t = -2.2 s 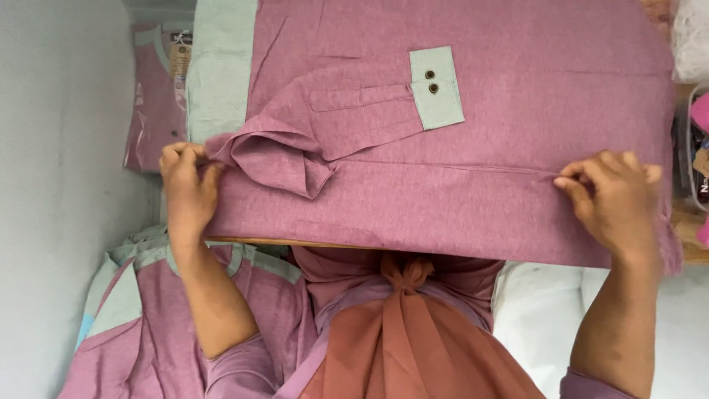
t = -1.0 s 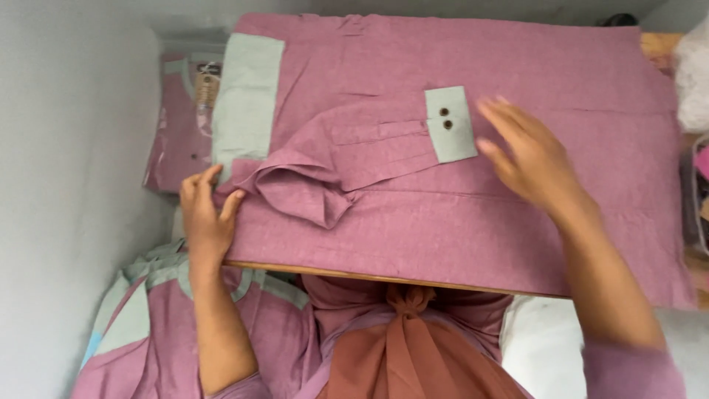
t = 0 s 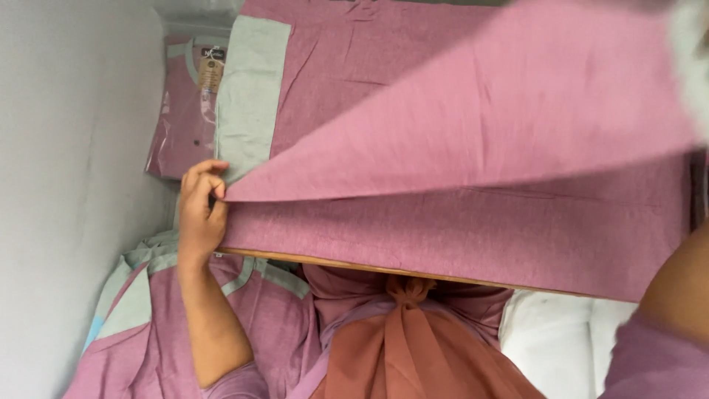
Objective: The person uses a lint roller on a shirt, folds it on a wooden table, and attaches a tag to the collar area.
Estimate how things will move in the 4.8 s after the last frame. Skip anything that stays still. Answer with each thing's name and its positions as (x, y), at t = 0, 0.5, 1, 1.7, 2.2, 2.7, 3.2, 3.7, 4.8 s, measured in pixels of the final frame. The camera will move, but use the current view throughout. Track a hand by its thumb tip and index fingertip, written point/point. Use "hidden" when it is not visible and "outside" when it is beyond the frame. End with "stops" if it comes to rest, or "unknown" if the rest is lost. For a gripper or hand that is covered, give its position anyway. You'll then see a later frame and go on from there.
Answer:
pink shirt with grey collar and cuffs: (449, 144) (436, 153) (431, 163) (424, 167) (428, 188) (430, 197) (434, 191) (434, 198) (440, 184)
left hand: (224, 192)/(218, 199) (206, 209)/(198, 210) (189, 178)/(181, 158) (231, 13)/(225, 19) (198, 116)/(200, 123) outside/(249, 8) outside (191, 105)/(202, 104) (297, 115)/(301, 81)

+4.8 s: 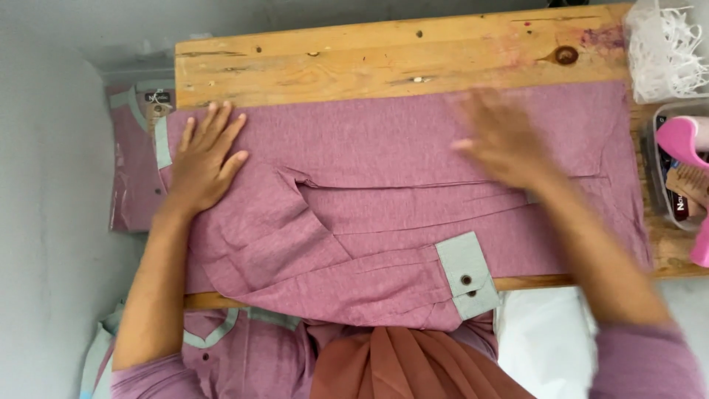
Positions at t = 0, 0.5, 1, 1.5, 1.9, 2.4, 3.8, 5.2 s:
pink shirt with grey collar and cuffs: (404, 197) (402, 200) (398, 209) (400, 196) (401, 195) (407, 194) (395, 194) (366, 191)
left hand: (248, 152)/(247, 116) (218, 191)/(233, 174) (202, 171)/(222, 182) (203, 146)/(221, 154) (239, 150)/(225, 136) (369, 233)/(371, 175) (547, 177)/(574, 118) (526, 221)/(550, 210)
right hand: (444, 151)/(452, 93) (494, 299)/(463, 290) (622, 287)/(597, 276) (648, 168)/(646, 174) (591, 188)/(579, 194) (414, 192)/(412, 143) (554, 269)/(566, 271) (544, 186)/(571, 180)

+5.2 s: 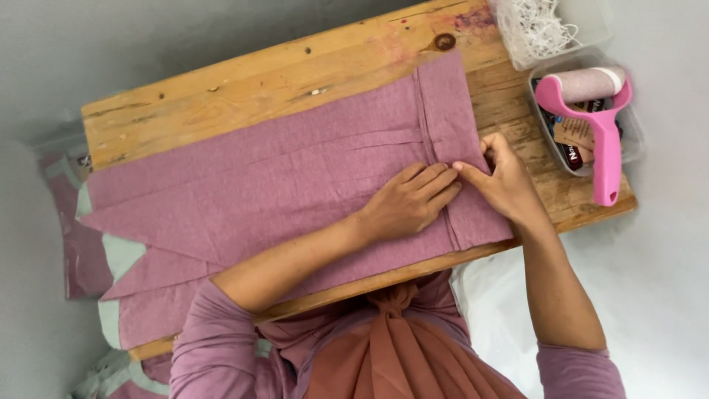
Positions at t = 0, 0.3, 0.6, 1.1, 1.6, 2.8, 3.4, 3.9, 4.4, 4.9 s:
pink shirt with grey collar and cuffs: (294, 205) (320, 192) (316, 198) (347, 177) (332, 182) (320, 198) (323, 191) (331, 192) (305, 177) (322, 185)
left hand: (441, 201)/(459, 186) (465, 166)/(481, 154) (480, 139)/(468, 138) (399, 143)/(393, 113) (243, 203)/(228, 174) (328, 234)/(300, 175) (233, 184)/(199, 152) (236, 191)/(236, 174) (203, 98)/(198, 82) (220, 147)/(204, 135)
right hand: (457, 164)/(480, 153) (499, 151)/(525, 127) (451, 181)/(448, 168) (383, 211)/(387, 196) (366, 236)/(365, 219) (340, 216)/(324, 162) (377, 143)/(393, 98) (407, 162)/(412, 127) (361, 276)/(325, 272) (417, 207)/(421, 173)

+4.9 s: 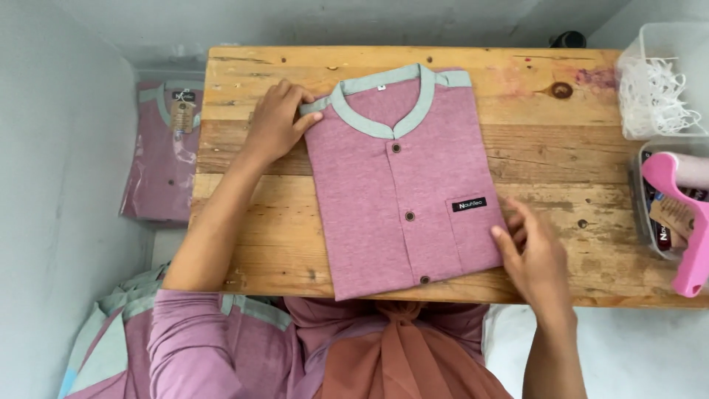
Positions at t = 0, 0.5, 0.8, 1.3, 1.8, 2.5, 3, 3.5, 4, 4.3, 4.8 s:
pink shirt with grey collar and cuffs: (404, 183) (403, 198) (407, 196) (410, 220) (405, 238) (407, 228) stops
white tag string: hidden hidden hidden hidden hidden (678, 73) (708, 63) outside (470, 154) (424, 158) (412, 135)
left hand: (319, 119)/(310, 103) (386, 135)/(384, 101) (400, 153)/(393, 107) (394, 108)/(393, 108) (384, 132)/(387, 126) (389, 137)/(388, 130) (390, 139)/(389, 132) (391, 134)/(392, 124) (451, 173)/(453, 147) (418, 158)/(420, 159) (408, 131)/(407, 128)
right hand: (492, 232)/(506, 201) (465, 187)/(464, 149) (414, 150)/(428, 102) (412, 304)/(388, 293) (641, 160)/(615, 154) (688, 69)/(669, 81) outside outside (467, 144)/(473, 144) (426, 178)/(413, 122) outside

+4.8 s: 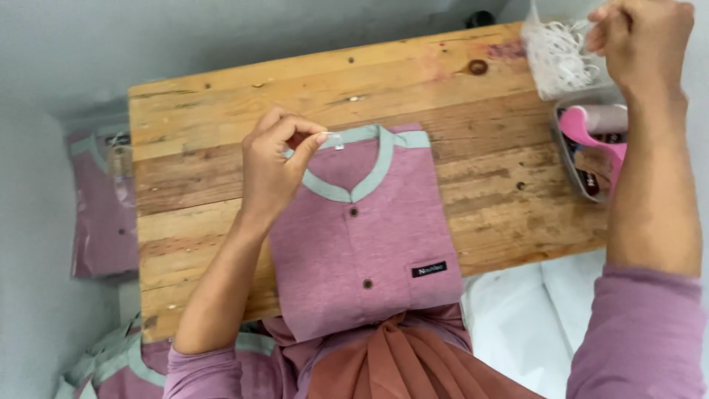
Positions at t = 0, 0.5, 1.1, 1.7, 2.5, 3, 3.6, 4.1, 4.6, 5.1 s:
white tag string: (331, 137) (355, 147) (352, 174) (387, 144) (345, 143) (337, 144) stops
left hand: (326, 134)/(324, 131) (354, 143)/(347, 147) (344, 170)/(344, 164) (334, 150)/(341, 144) (337, 144)/(335, 145) (336, 147)/(334, 142) (333, 148)/(328, 144) (333, 146)/(328, 145) (332, 145)/(327, 146) (323, 143)/(323, 144)
right hand: (612, 3)/(595, 16) (356, 157)/(355, 132) (356, 178)/(352, 175) (395, 152)/(391, 144) (348, 142)/(349, 140) (341, 139)/(340, 141) (341, 140)/(340, 141) (342, 141)/(341, 139) (358, 141)/(359, 133) (351, 140)/(359, 139)

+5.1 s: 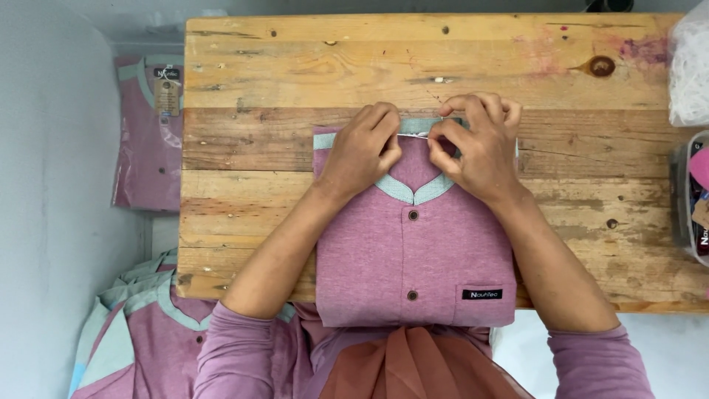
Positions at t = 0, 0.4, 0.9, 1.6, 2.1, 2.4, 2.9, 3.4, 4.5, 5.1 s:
white tag string: (414, 135) (416, 136) (413, 138) (419, 135) (429, 139) (434, 149) (432, 146) (433, 144) (428, 142) (418, 140)
left hand: (395, 133)/(395, 135) (397, 142)/(402, 134) (392, 142)/(387, 141) (404, 139)/(390, 138) (404, 149)/(391, 149) (409, 153)/(395, 153) (404, 154)/(387, 156) (404, 152)/(389, 153) (398, 145)/(389, 143) (398, 133)/(398, 116)
right hand: (429, 136)/(438, 138) (431, 133)/(441, 134) (435, 132)/(444, 136) (440, 132)/(450, 136) (453, 134)/(467, 132) (544, 173)/(545, 150) (661, 215)/(705, 202) (694, 220)/(708, 211) (404, 243)/(395, 243) (437, 145)/(440, 139)

